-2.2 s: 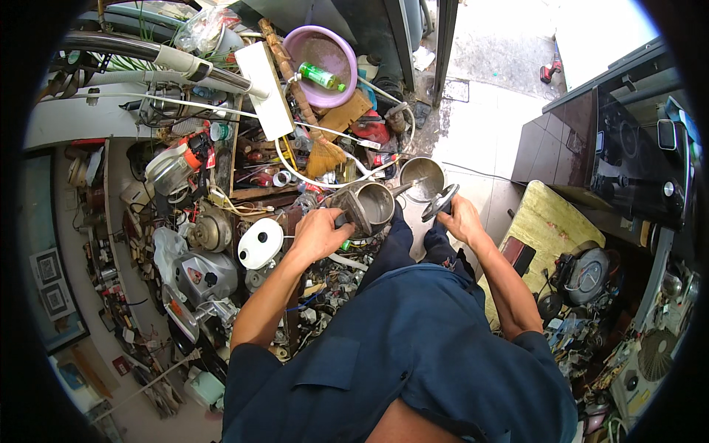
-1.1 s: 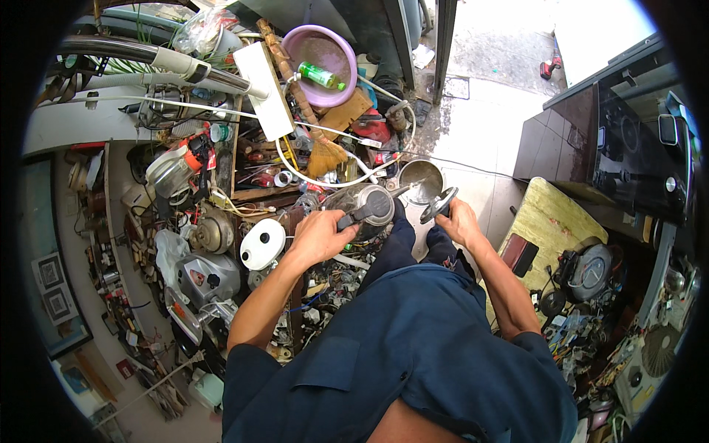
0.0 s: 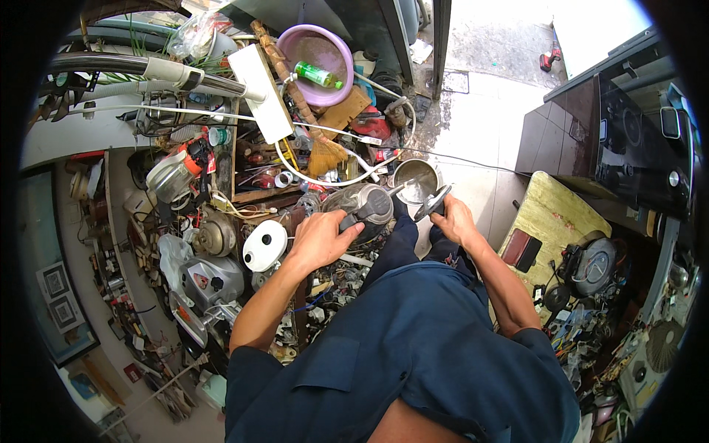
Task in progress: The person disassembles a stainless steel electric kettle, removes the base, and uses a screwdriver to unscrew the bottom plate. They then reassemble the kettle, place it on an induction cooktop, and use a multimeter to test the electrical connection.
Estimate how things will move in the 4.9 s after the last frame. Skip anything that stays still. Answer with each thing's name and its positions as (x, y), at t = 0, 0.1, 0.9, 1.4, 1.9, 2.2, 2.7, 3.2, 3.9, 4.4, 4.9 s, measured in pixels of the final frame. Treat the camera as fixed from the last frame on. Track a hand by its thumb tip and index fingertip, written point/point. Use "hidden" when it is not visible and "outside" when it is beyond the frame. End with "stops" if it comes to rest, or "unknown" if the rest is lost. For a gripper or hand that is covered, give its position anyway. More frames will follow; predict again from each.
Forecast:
steel gooseneck kettle: (361, 206) (358, 203) (295, 203) (272, 207) (230, 211) (193, 196) (208, 179) (212, 176) (237, 160) stops
dark steel electric kettle with black lid: (415, 184) (415, 184) (411, 179) (408, 170) (409, 167) (423, 173) (470, 168) (603, 178) (635, 173) (639, 176) (620, 180)
left hand: (361, 227)/(340, 229) (361, 226)/(341, 229) (351, 224)/(330, 226) (321, 224)/(318, 221) (282, 214)/(288, 209) (234, 198)/(241, 198) (207, 192)/(211, 192) (215, 195)/(207, 201) (406, 177)/(401, 175) (590, 163)/(597, 159) (629, 194)/(646, 177)
right hand: (432, 215)/(441, 205) (432, 215)/(441, 205) (429, 211)/(438, 202) (425, 205)/(428, 204) (428, 202)/(434, 195) (439, 206)/(445, 204) (478, 205)/(482, 203) (597, 203)/(598, 204) (630, 193)/(631, 196) (632, 198)/(632, 204) (617, 208)/(618, 210)

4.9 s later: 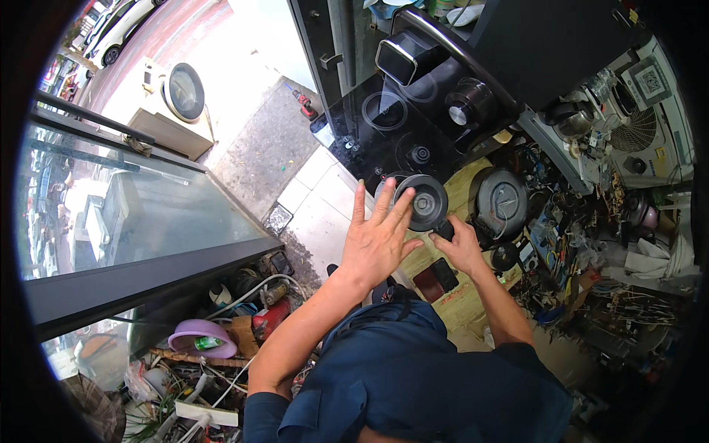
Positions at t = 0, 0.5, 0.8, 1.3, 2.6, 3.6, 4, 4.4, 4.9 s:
dark steel electric kettle with black lid: (412, 203) (428, 153) (433, 145) (427, 145) (428, 147) (424, 141) (423, 144) stops
left hand: (414, 246)/(414, 203) (339, 284)/(334, 275) (324, 316)/(321, 311) (324, 305)/(321, 299) (323, 312)/(320, 307) (320, 307)/(317, 303) (317, 305)/(314, 301) (317, 309)/(315, 305) (338, 311)/(336, 308)
right hand: (432, 236)/(440, 222) (445, 183)/(450, 180) (451, 171)/(455, 170) (446, 170)/(450, 166) (446, 169)/(472, 146) (423, 149)/(457, 119) (424, 153)/(458, 123) (431, 157)/(457, 122) (432, 156)/(453, 120)

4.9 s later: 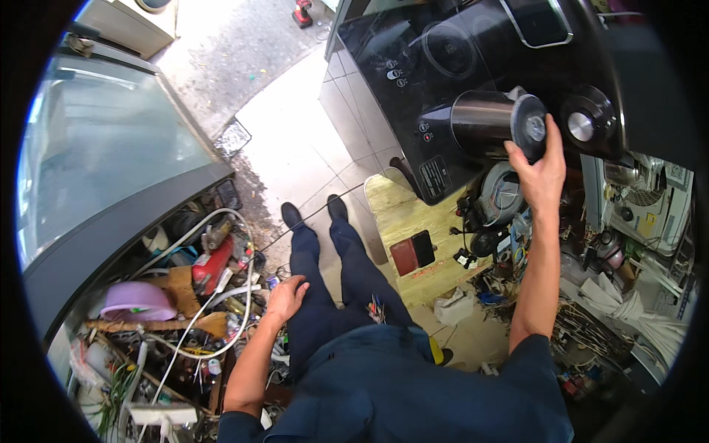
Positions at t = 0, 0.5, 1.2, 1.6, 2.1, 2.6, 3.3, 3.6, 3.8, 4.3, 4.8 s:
dark steel electric kettle with black lid: (497, 126) (526, 135) (553, 138) (556, 140) (561, 132) (563, 132) (558, 136) (557, 135) (554, 135) (537, 134) (520, 136)
left hand: (306, 285)/(302, 279) (312, 272)/(310, 272) (322, 269)/(319, 273) stops
right hand: (510, 144)/(549, 116) (529, 170)/(576, 141) (564, 180)/(563, 167) (571, 179)/(562, 170) (575, 168)/(566, 161) (574, 169)/(567, 160) (560, 177)/(559, 165) (558, 175)/(557, 165) (556, 171)/(555, 164) (548, 170)/(549, 165) (535, 169)/(546, 161)

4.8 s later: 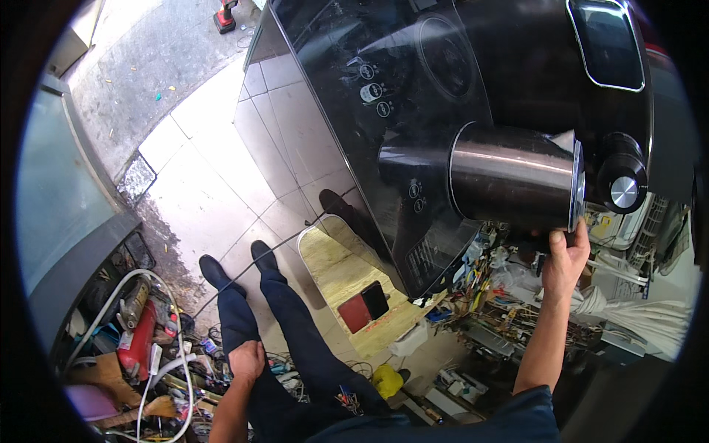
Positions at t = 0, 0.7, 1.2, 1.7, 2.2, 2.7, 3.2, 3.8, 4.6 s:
dark steel electric kettle with black lid: (516, 177) (517, 181) (519, 181) (536, 200) (500, 81) (425, 30) (424, 26) stops
white power strip: (154, 360) (154, 360) (154, 360) (154, 360) (154, 360) (154, 360) (154, 360) (159, 357) (203, 379)
black power plug with cord: hidden hidden hidden hidden hidden (158, 351) (158, 351) (163, 350) (214, 373)
left hand: (260, 344)/(256, 350) (263, 343)/(259, 349) (264, 343)/(259, 348) (262, 341)/(257, 346) (261, 342)/(255, 347) (265, 342)/(261, 347) (222, 372)/(222, 371) (163, 360)/(157, 360) (197, 384)/(196, 383)
right hand: (552, 231)/(556, 213) (540, 237)/(565, 203) (535, 236)/(544, 212) (549, 265)/(562, 231) (528, 171)/(533, 137) (518, 79)/(515, 66) (411, 305)/(412, 284) (243, 387)/(244, 377) (208, 377)/(216, 380)

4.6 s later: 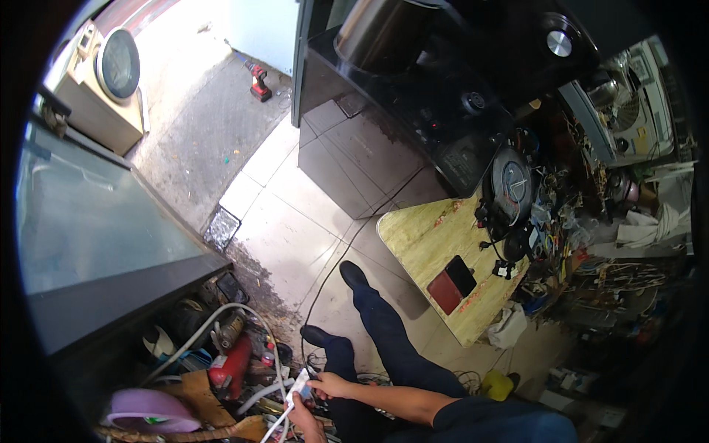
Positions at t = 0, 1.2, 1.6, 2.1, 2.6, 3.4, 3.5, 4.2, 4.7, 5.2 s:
white power strip: (299, 388) (280, 408) hidden hidden hidden hidden hidden hidden hidden hidden
black power plug with cord: (310, 377) (398, 265) (421, 229) (439, 238) (414, 233) stops
analog multimeter: hidden hidden hidden hidden (533, 239) (533, 239) (533, 239) (539, 252) (457, 210) (450, 187)
left hand: (292, 393)/(292, 394) (266, 411)/(261, 413) (335, 273)/(325, 267) (441, 156)/(445, 146) (421, 153)/(419, 149) (408, 134)/(396, 141) (403, 131)/(388, 136) (382, 132)/(364, 133) (430, 145)/(418, 149) (437, 146)/(423, 151)
right hand: (304, 382)/(313, 388) (394, 275)/(395, 274) (419, 233)/(412, 225) (431, 247)/(431, 239) (452, 267)/(452, 270) (508, 273)/(513, 270) (519, 270)/(531, 260) (530, 270)/(551, 254) (452, 228)/(477, 210) (445, 196)/(473, 190)

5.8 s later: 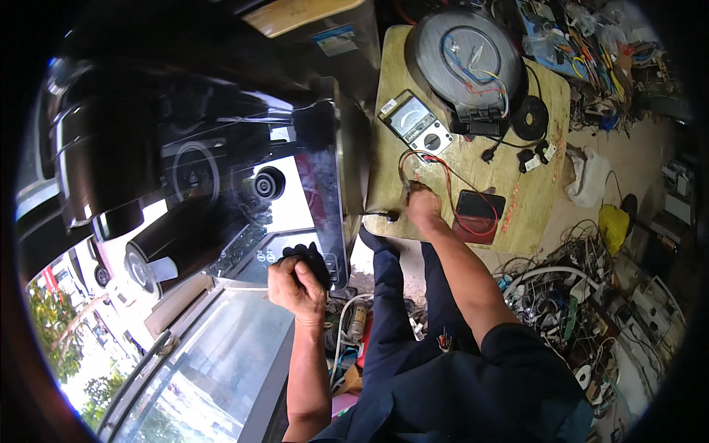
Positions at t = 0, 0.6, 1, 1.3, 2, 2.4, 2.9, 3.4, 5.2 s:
grey test probe with red lead: (408, 190) (320, 182) (262, 170) (258, 168) (259, 169) (250, 172) (253, 170) (255, 171) (283, 230)
left hand: (299, 260)/(298, 258) (316, 252)/(307, 254) stops
right hand: (408, 193)/(415, 185) (337, 174)/(329, 163) (276, 164)/(278, 160) (271, 165)/(273, 160) (269, 169)/(274, 161) (261, 171)/(268, 164) (264, 168)/(270, 163) (266, 169)/(271, 164) (293, 215)/(285, 205)

